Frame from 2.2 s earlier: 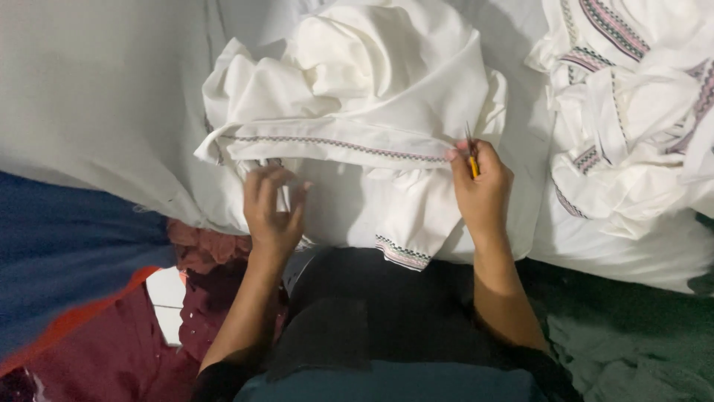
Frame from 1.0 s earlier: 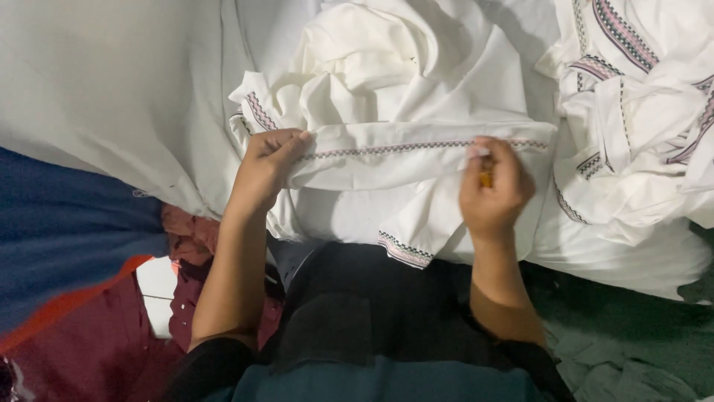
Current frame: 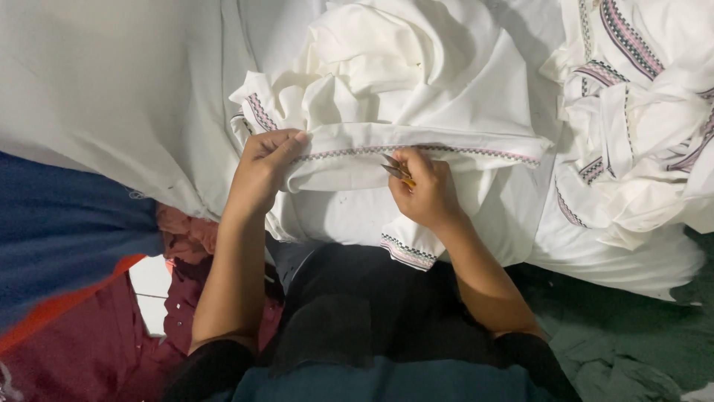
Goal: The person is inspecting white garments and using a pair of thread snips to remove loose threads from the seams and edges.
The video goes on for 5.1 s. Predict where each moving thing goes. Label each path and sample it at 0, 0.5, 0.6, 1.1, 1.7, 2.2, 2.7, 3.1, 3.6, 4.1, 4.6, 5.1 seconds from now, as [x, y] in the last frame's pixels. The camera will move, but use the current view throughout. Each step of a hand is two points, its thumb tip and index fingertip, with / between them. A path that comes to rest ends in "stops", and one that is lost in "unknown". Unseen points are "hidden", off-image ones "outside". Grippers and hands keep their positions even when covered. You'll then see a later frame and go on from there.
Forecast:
yellow thread snips: [400, 173] [381, 166] [375, 157] [420, 169] [419, 167] [450, 142] [455, 149] [453, 152] [445, 158] [454, 206] [432, 213] [431, 214]
left hand: [299, 138]/[307, 153] [301, 137]/[311, 149] [301, 136]/[312, 148] [320, 139]/[323, 127] [376, 167]/[378, 169] [400, 198]/[401, 192] [410, 189]/[409, 192] [396, 221]/[388, 211] [421, 199]/[410, 197] [412, 203]/[407, 203] [409, 212]/[408, 213] [409, 212]/[407, 213]
right hand: [394, 166]/[394, 163] [382, 154]/[384, 149] [380, 149]/[381, 144] [405, 164]/[407, 162] [405, 166]/[412, 140] [424, 145]/[436, 165] [427, 156]/[440, 179] [431, 154]/[434, 173] [427, 161]/[424, 173] [465, 200]/[439, 200] [444, 206]/[424, 225] [440, 208]/[428, 230]

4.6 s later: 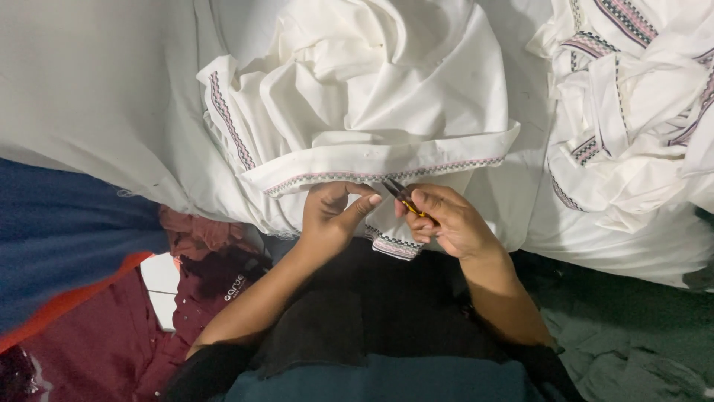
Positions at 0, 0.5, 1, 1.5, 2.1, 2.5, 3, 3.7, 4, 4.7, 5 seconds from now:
white garment with embroidered trim: [370, 112] [374, 112] [373, 112] [372, 112] [366, 116] [368, 108] [388, 110] [395, 114] [384, 125] [368, 126] [368, 124]
yellow thread snips: [405, 199] [404, 200] [404, 200] [402, 202] [413, 181] [479, 154] [551, 181] [581, 190] [678, 358] hidden hidden
left hand: [379, 198]/[378, 199] [379, 199]/[378, 199] [379, 199]/[378, 200] [378, 202]/[377, 202] [381, 241]/[377, 242] [289, 218]/[280, 214] [302, 132]/[298, 125] [290, 95]/[291, 110] [308, 125]/[302, 103] [269, 146]/[240, 130] [289, 170]/[260, 164]
right hand: [415, 191]/[398, 211] [413, 193]/[402, 217] [412, 194]/[401, 215] [409, 195]/[399, 217] [390, 194]/[393, 148] [457, 154]/[462, 157] [530, 175]/[537, 179] [558, 182]/[562, 203] outside/[697, 288] [643, 206]/[619, 191] [620, 230]/[592, 225]

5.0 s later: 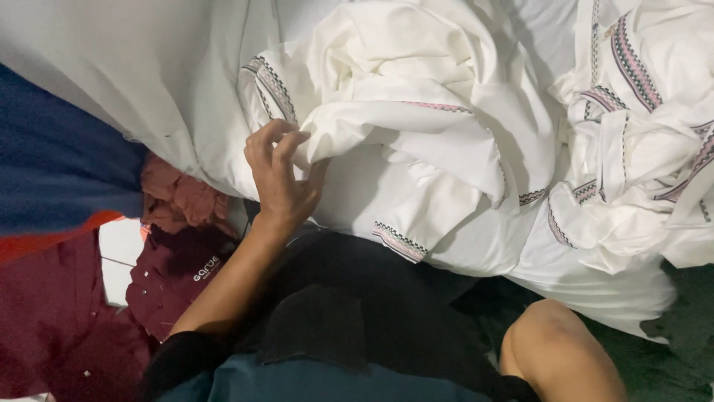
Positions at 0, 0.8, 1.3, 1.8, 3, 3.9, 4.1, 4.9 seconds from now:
yellow thread snips: hidden [396, 128] [413, 148] [415, 158] [357, 179] [358, 195] [356, 193] [366, 200]
left hand: [325, 148]/[306, 133] [340, 146]/[319, 120] [354, 136]/[346, 127] [364, 143]/[353, 137] [320, 161]/[321, 161] [334, 166]/[335, 172] [335, 167]/[337, 175] [322, 143]/[326, 151]
right hand: [657, 249]/[634, 240] [386, 123]/[389, 123] [398, 135]/[397, 141] [397, 144]/[397, 149] [365, 168]/[344, 177] [365, 176]/[336, 195] [363, 177]/[337, 195] [373, 189]/[354, 202]

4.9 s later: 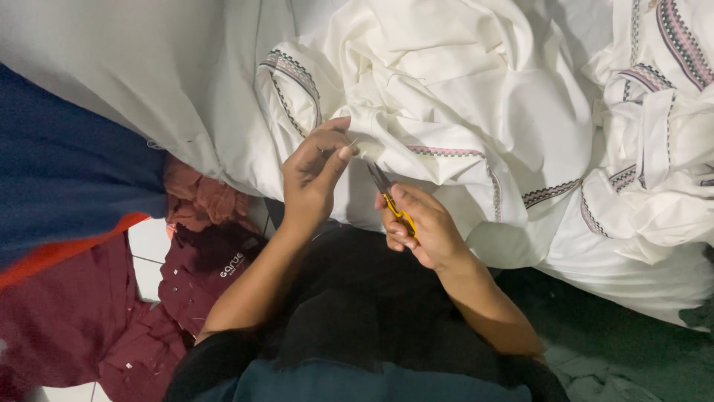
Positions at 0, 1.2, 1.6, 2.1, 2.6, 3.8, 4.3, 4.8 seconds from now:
white garment with embroidered trim: [437, 117] [437, 118] [439, 113] [457, 119] [458, 109] [455, 113] [459, 105] [459, 107]
yellow thread snips: [392, 199] [392, 170] [422, 148] [546, 141] [499, 98] [500, 103] [473, 166] [501, 143]
left hand: [348, 144]/[352, 152] [334, 163]/[336, 172] [331, 156]/[307, 123] [362, 145]/[358, 140] [349, 117]/[356, 109] [318, 203]/[310, 202] [369, 140]/[364, 131] [404, 172]/[406, 143]
right hand: [399, 187]/[379, 201] [403, 175]/[386, 186] [404, 151]/[423, 132] [519, 147]/[510, 152] [481, 95]/[480, 105] [484, 97]/[483, 104] [446, 154]/[460, 136] [473, 139]/[473, 138]

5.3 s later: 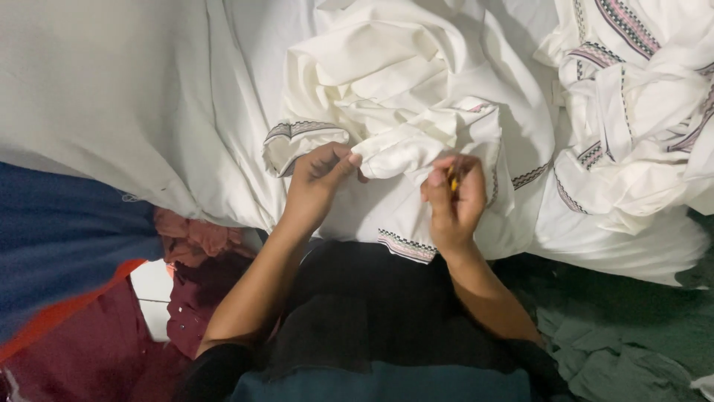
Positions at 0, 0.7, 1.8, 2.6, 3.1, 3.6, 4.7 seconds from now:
yellow thread snips: [453, 179] [395, 190] [403, 195] [399, 171] [395, 166] [399, 172] [397, 177]
left hand: [361, 154]/[365, 160] [373, 163]/[392, 134] [372, 166]/[379, 143] [378, 166]/[385, 136] [379, 168]/[388, 135] [378, 171]/[385, 133] [374, 173]/[377, 127]
right hand: [435, 170]/[437, 162] [407, 198]/[387, 200] [381, 194]/[403, 177] [409, 185]/[394, 181] [407, 177]/[394, 180] [411, 179]/[397, 183] [405, 182]/[393, 186]

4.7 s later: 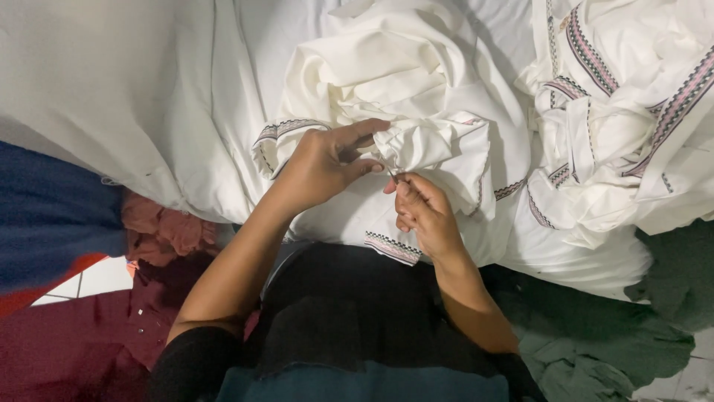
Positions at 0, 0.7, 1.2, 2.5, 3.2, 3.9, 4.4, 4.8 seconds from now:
yellow thread snips: [393, 178] [382, 168] [389, 172] [345, 229] [361, 245] [346, 213] stops
left hand: [376, 170]/[383, 126] [376, 171]/[386, 124] [370, 169]/[376, 114] [295, 205]/[292, 212] [317, 176]/[321, 175] [313, 177]/[317, 177] [318, 180]/[319, 182] [314, 179]/[314, 183]
right hand: [402, 182]/[388, 187] [393, 178]/[381, 184] [399, 179]/[385, 186] [349, 219]/[335, 232] [345, 254]/[340, 240] [347, 200]/[329, 216] [349, 196]/[332, 216] [348, 199]/[335, 221]

